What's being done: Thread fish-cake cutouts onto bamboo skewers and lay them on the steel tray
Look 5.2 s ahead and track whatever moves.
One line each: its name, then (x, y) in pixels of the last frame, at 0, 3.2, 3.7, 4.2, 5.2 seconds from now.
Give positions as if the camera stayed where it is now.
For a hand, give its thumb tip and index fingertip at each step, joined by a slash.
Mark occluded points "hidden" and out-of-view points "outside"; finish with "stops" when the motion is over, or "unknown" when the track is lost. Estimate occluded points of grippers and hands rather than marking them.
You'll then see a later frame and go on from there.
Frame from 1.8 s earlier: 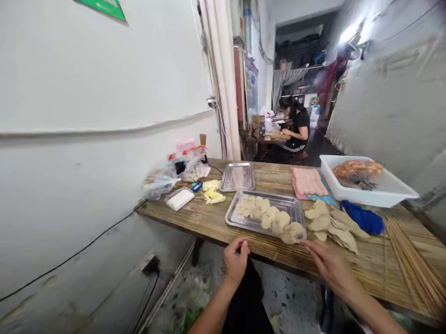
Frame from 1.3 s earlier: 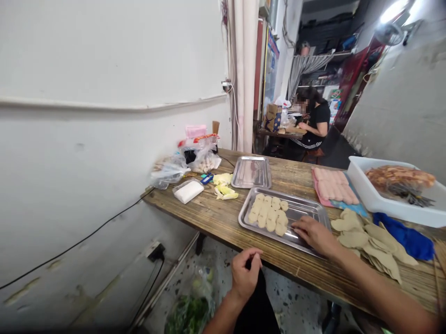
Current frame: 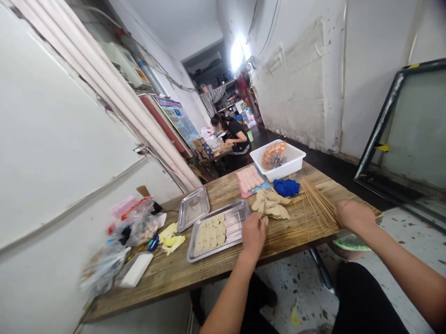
left hand: (264, 221)/(264, 214) (261, 211)/(263, 205) (262, 208)/(263, 208) (260, 206)/(260, 204) (261, 207)/(260, 203)

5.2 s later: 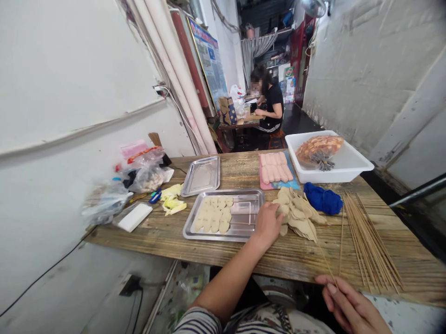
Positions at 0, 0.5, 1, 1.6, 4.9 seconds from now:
bamboo skewer: (330, 271) (329, 269) (327, 257) (309, 216) hidden
oval fish-cake slice: hidden (283, 211) (283, 208) (283, 204) (271, 194)
left hand: (284, 215)/(283, 209) (285, 215)/(283, 204) (288, 216)/(291, 208) (281, 214)/(287, 205) (274, 197)/(270, 189)
right hand: (328, 285)/(315, 280) (327, 286)/(316, 281) (321, 263)/(312, 259) (284, 204)/(284, 201) unknown

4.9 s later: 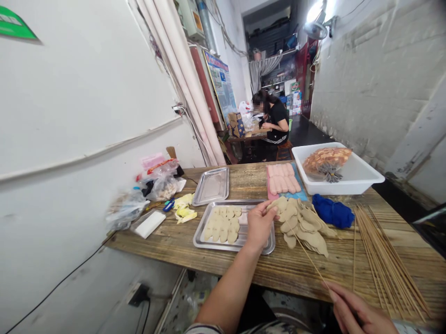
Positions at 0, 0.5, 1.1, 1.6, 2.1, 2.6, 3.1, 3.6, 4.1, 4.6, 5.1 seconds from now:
bamboo skewer: hidden hidden (317, 272) (319, 270) (320, 269) (321, 271) (325, 270) (325, 269) (327, 268) (333, 271) (332, 273)
oval fish-cake slice: (277, 205) (278, 207) (284, 217) (294, 219) (294, 216) (296, 219) (300, 221) (302, 223) (303, 224) (310, 232) (310, 231)
left hand: (280, 207)/(277, 200) (279, 209)/(278, 200) (287, 216)/(284, 209) (294, 220)/(293, 214) (296, 218)/(293, 211) (300, 223)/(294, 211) (304, 227)/(300, 213) (307, 228)/(303, 214) (307, 228)/(302, 216) (315, 235)/(309, 222) (313, 234)/(307, 224)

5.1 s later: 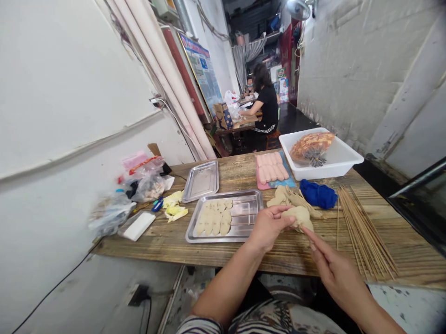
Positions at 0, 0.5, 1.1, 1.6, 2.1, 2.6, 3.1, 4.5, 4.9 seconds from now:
bamboo skewer: (317, 250) (317, 251) (317, 252) (317, 252) (314, 252) (303, 249) (303, 251) (309, 249) (314, 245)
oval fish-cake slice: (296, 215) (299, 215) (298, 215) (299, 216) (299, 216) (287, 209) (287, 210) (302, 221) (308, 231)
left hand: (299, 218)/(294, 208) (296, 214)/(294, 211) (294, 211)/(296, 213) (294, 211)/(296, 215) (294, 208)/(298, 211) (282, 204)/(286, 202) (283, 204)/(285, 201) (302, 216)/(303, 214) (300, 219)/(309, 221)
right hand: (314, 249)/(302, 228) (311, 245)/(304, 239) (310, 242)/(303, 237) (310, 243)/(302, 237) (306, 233)/(301, 236) (305, 257)/(299, 250) (312, 277)/(302, 268) (315, 268)/(306, 258) (315, 253)/(306, 247)

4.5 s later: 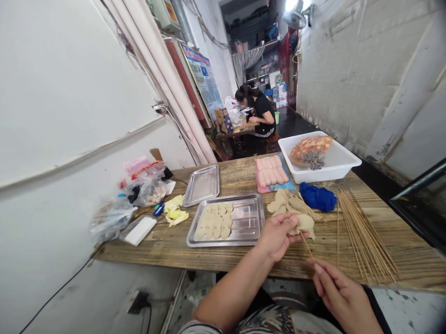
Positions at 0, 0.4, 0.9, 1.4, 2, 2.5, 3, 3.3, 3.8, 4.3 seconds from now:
bamboo skewer: (309, 252) (314, 248) (314, 247) (314, 246) (313, 247) (313, 248) (324, 247) (346, 253) (331, 257) (324, 262)
oval fish-cake slice: (301, 224) (308, 234) (309, 231) (309, 233) (309, 234) (309, 235) (320, 239) (344, 249) (329, 253) (320, 255)
left hand: (301, 218)/(302, 217) (300, 222)/(309, 224) (313, 233)/(314, 230) (316, 239)/(317, 237) (313, 239)/(316, 242) (313, 241)/(313, 238) (310, 238)/(312, 234) (284, 218)/(283, 210) (282, 207)/(281, 214) unknown
right hand: (316, 271)/(307, 262) (315, 255)/(307, 250) (314, 253)/(307, 246) (316, 256)/(307, 252) (313, 255)/(306, 251) (314, 256)/(308, 254) (329, 261)/(321, 257) (352, 273)/(342, 268) (338, 276)/(329, 272) (330, 278)/(321, 276)

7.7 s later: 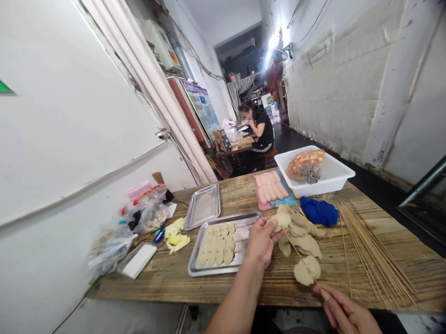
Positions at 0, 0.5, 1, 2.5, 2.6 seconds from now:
bamboo skewer: hidden hidden (316, 270) (314, 262) (313, 262)
oval fish-cake slice: hidden hidden (313, 267) (310, 252) (309, 252)
oval fish-cake slice: (279, 222) (284, 222) (287, 222) (299, 233) (299, 233)
left hand: (277, 220)/(274, 218) (278, 219)/(277, 218) (280, 217)/(281, 219) (299, 239)/(300, 233) (299, 240)/(300, 233)

